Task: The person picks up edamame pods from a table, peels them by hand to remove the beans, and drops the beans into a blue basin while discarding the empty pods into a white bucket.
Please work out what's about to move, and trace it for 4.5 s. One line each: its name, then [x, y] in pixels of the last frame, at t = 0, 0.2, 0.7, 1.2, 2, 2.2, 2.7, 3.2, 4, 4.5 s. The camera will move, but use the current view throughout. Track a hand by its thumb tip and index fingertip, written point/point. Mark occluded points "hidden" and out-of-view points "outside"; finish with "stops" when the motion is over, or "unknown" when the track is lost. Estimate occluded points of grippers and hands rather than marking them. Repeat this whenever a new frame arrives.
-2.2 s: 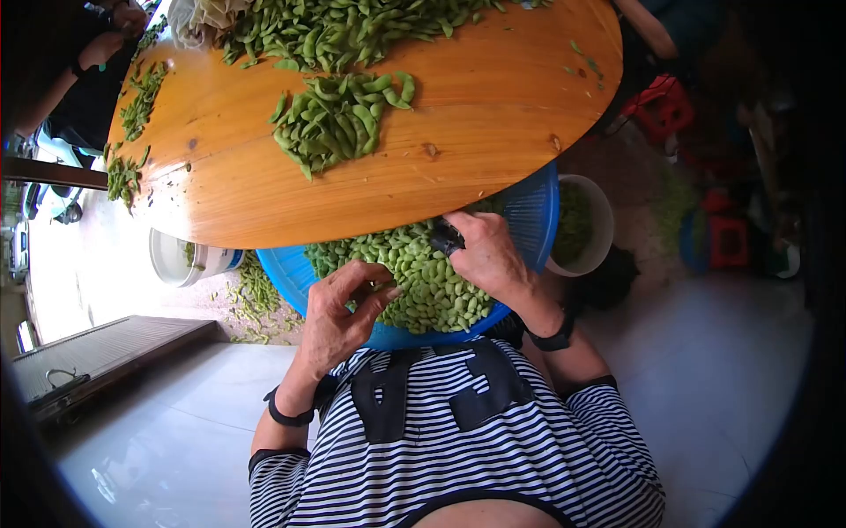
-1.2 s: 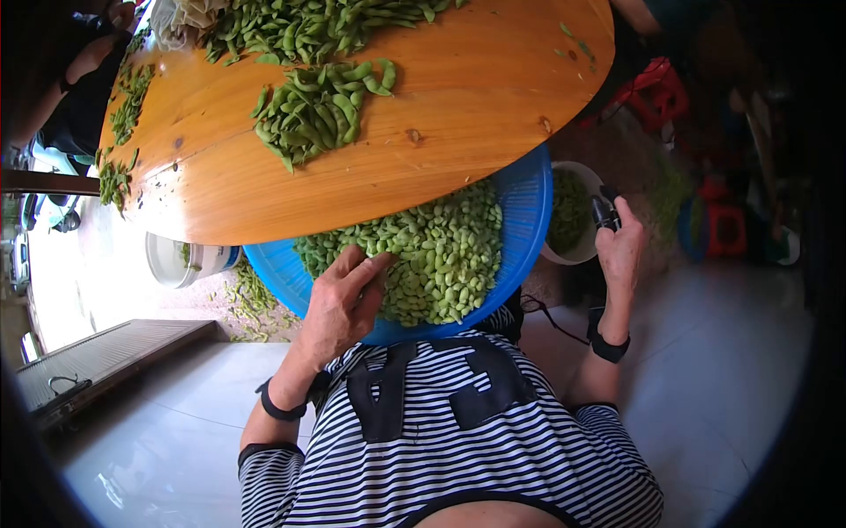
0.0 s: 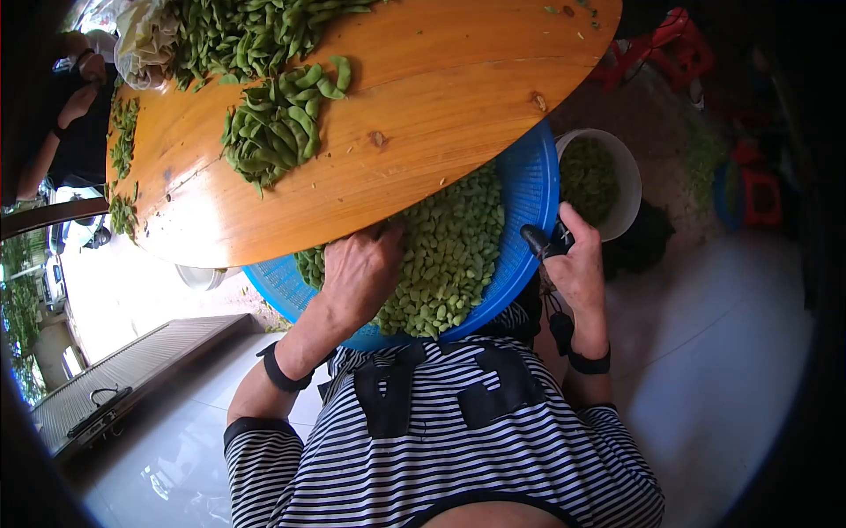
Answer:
small green edamame pod: hidden hidden hidden hidden hidden hidden [399, 293] [452, 265] [455, 258] [449, 253]
left hand: [393, 246]/[399, 227] [397, 247]/[400, 229] [390, 273]/[385, 262] [355, 267]/[362, 267] [218, 288]/[218, 267] [200, 302]/[194, 270] [403, 308]/[407, 289] [441, 277]/[439, 279] [451, 270]/[443, 279] [453, 265]/[440, 277]
right hand: [534, 232]/[541, 225] [545, 246]/[545, 229] [540, 236]/[539, 222] [541, 242]/[537, 218] [551, 250]/[548, 230] [558, 254]/[559, 223] [572, 282]/[544, 236] [508, 306]/[495, 278] [499, 294]/[494, 287] [490, 290]/[490, 277]

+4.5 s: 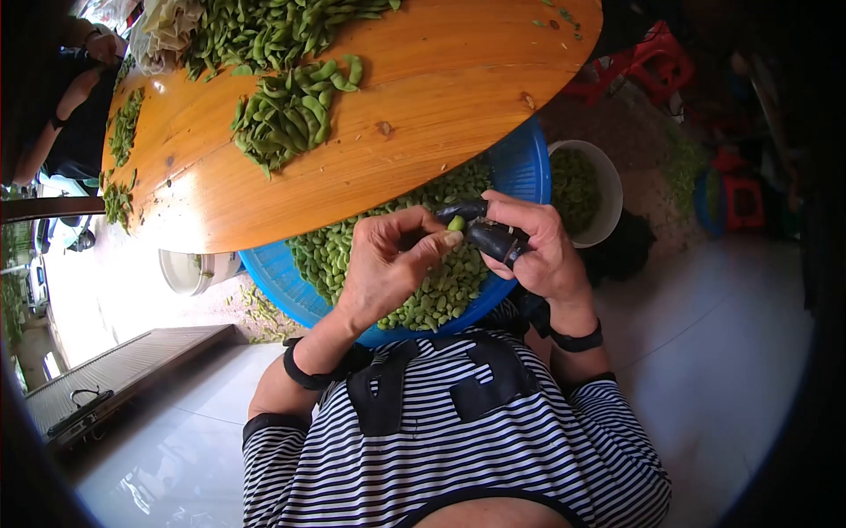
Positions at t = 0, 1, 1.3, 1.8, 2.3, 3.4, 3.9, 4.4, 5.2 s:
blue plastic basin: [399, 240] [399, 240] [399, 240] [399, 240] [399, 240] [399, 240] [399, 240] [386, 243] [373, 251]
left hand: [459, 237]/[446, 251] [434, 237]/[427, 242] [448, 234]/[449, 233] [476, 270]/[482, 264] [482, 262]/[486, 254] [442, 259]/[442, 263] [201, 292]/[199, 280] [246, 273]/[234, 245] [320, 87]/[331, 73]
right hand: [496, 260]/[495, 247] [484, 236]/[472, 212] [486, 227]/[488, 208] [610, 218]/[616, 191] [606, 231]/[612, 204] [482, 267]/[483, 239] [561, 208]/[566, 177] [551, 220]/[541, 188] [588, 213]/[594, 166]

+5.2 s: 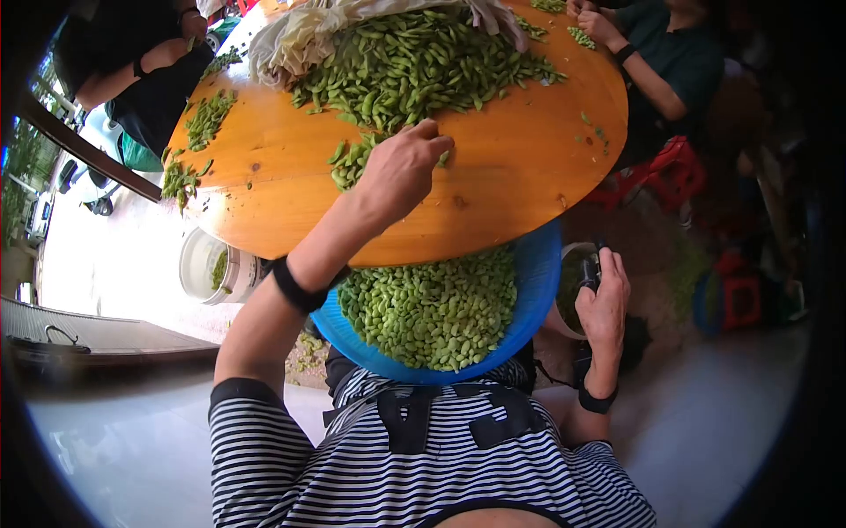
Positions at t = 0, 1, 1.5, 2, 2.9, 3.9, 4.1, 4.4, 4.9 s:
green edamame pod: hidden [482, 196] [479, 197] [488, 225] [469, 243] hidden hidden hidden hidden
curved green edamame pod: [444, 157] [444, 157] [444, 157] [444, 157] [444, 157] [509, 196] [500, 232] [497, 246] [505, 264]
left hand: [431, 157]/[441, 150] [469, 202]/[467, 207] [469, 205]/[462, 212] [477, 229]/[475, 235] [475, 246]/[485, 248] [493, 205]/[490, 200] [492, 247]/[490, 249] [484, 255]/[481, 247] [485, 263]/[491, 267]
right hand: [595, 283]/[602, 249] [504, 232]/[488, 217] [505, 229]/[479, 208] [520, 252]/[496, 235] [494, 285]/[492, 253] [575, 271]/[561, 236] [529, 282]/[516, 260] [532, 277]/[508, 269] [539, 281]/[517, 263]

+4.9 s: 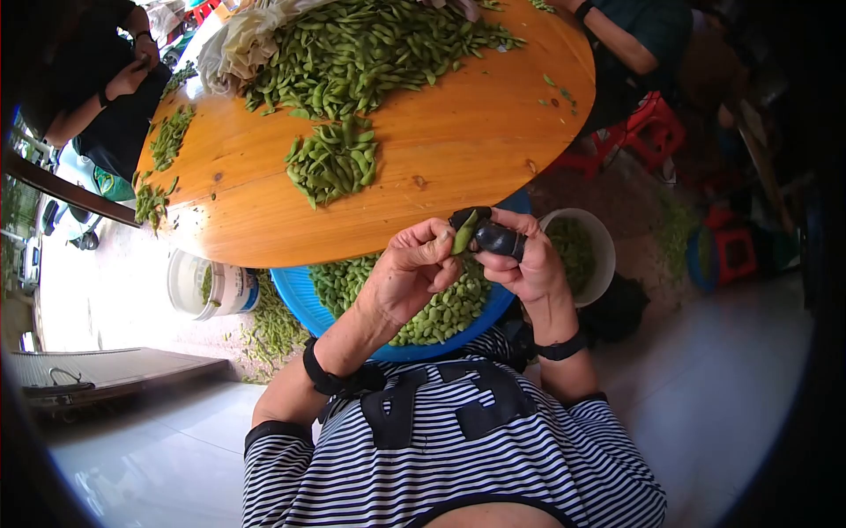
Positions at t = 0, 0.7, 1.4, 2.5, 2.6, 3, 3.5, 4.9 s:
curved green edamame pod: [464, 234] [459, 217] [455, 224] [451, 241] [460, 245] [455, 259] [470, 243] hidden
left hand: [441, 235]/[449, 238] [448, 228]/[451, 230] [455, 232]/[444, 252] [446, 250]/[458, 253] [447, 248]/[461, 250] [443, 257]/[457, 258] [439, 279]/[459, 267] [237, 295]/[222, 279]
right hand: [502, 246]/[475, 231] [494, 239]/[463, 216] [485, 251]/[471, 237] [493, 254]/[478, 236] [497, 260]/[476, 259] [487, 273]/[473, 260] [508, 265]/[495, 246] [573, 262]/[576, 237]

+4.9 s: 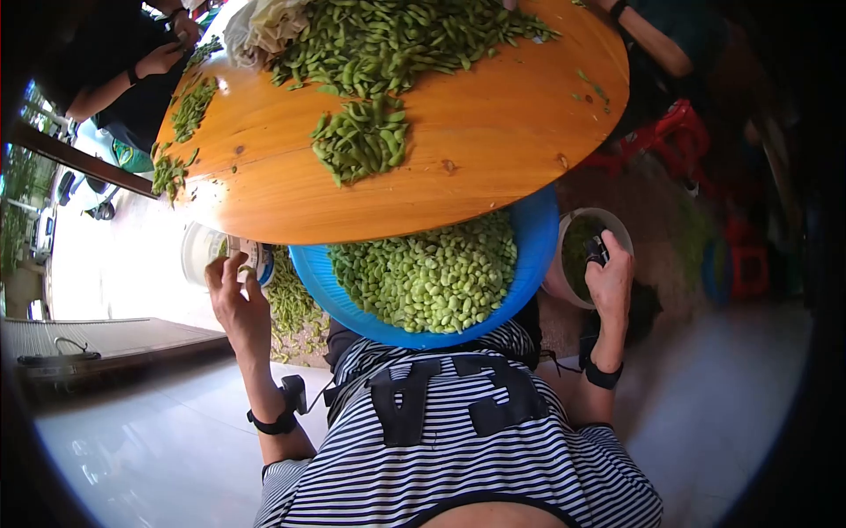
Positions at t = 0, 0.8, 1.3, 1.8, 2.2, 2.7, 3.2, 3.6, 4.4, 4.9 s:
blue plastic basin: [426, 260] [426, 261] [441, 259] stops
green edamame pod: hidden hidden hidden [513, 204] [513, 211] [515, 220] [513, 225] [512, 222] [613, 223] hidden
left hand: [251, 270]/[237, 253] [320, 210]/[321, 201] [400, 153]/[398, 149] [507, 221]/[503, 207] [504, 226]/[502, 217] [506, 224]/[496, 214] [506, 240]/[507, 220] [499, 221]/[512, 213] [521, 279]/[533, 263] [423, 134]/[423, 120]
right hand: [596, 262]/[601, 237] [571, 273]/[562, 259] [562, 305]/[561, 296] [556, 257]/[534, 230] [543, 248]/[520, 240] [546, 250]/[521, 242] [540, 271]/[533, 255] [524, 265]/[526, 232] [622, 256]/[619, 234] [630, 253]/[632, 224]

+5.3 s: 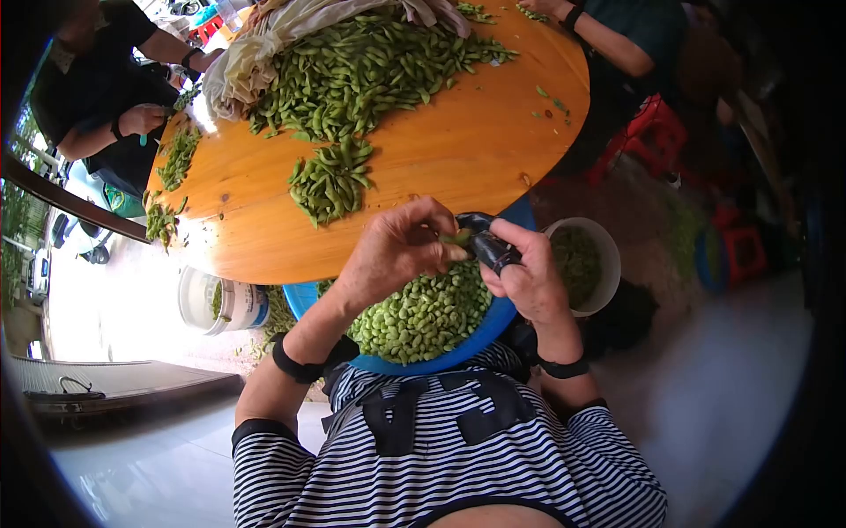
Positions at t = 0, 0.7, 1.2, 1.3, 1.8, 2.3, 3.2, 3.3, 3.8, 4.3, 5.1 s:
green edamame pod: [459, 239] [466, 238] [474, 236] [475, 227] [483, 177] [512, 186] hidden hidden hidden hidden hidden
green edamame pod: hidden hidden hidden hidden hidden hidden [396, 159] [435, 185] [477, 224] [483, 230] [470, 243]
left hand: [455, 256]/[450, 237] [461, 248]/[453, 241] [455, 236]/[456, 227] [464, 228]/[464, 221] [467, 182]/[470, 180] [478, 210]/[495, 204] [387, 163]/[396, 154] [426, 194]/[431, 187] [469, 228]/[467, 234] [486, 237]/[478, 247] [466, 233]/[464, 256]
right hand: [493, 267]/[470, 241] [501, 272]/[480, 266] [503, 262]/[483, 255] [508, 257]/[487, 245] [506, 206]/[494, 202] [538, 213]/[525, 203] [559, 240]/[548, 220] [539, 245]/[518, 217] [509, 256]/[494, 239] [506, 257]/[497, 246] [499, 268]/[493, 263]

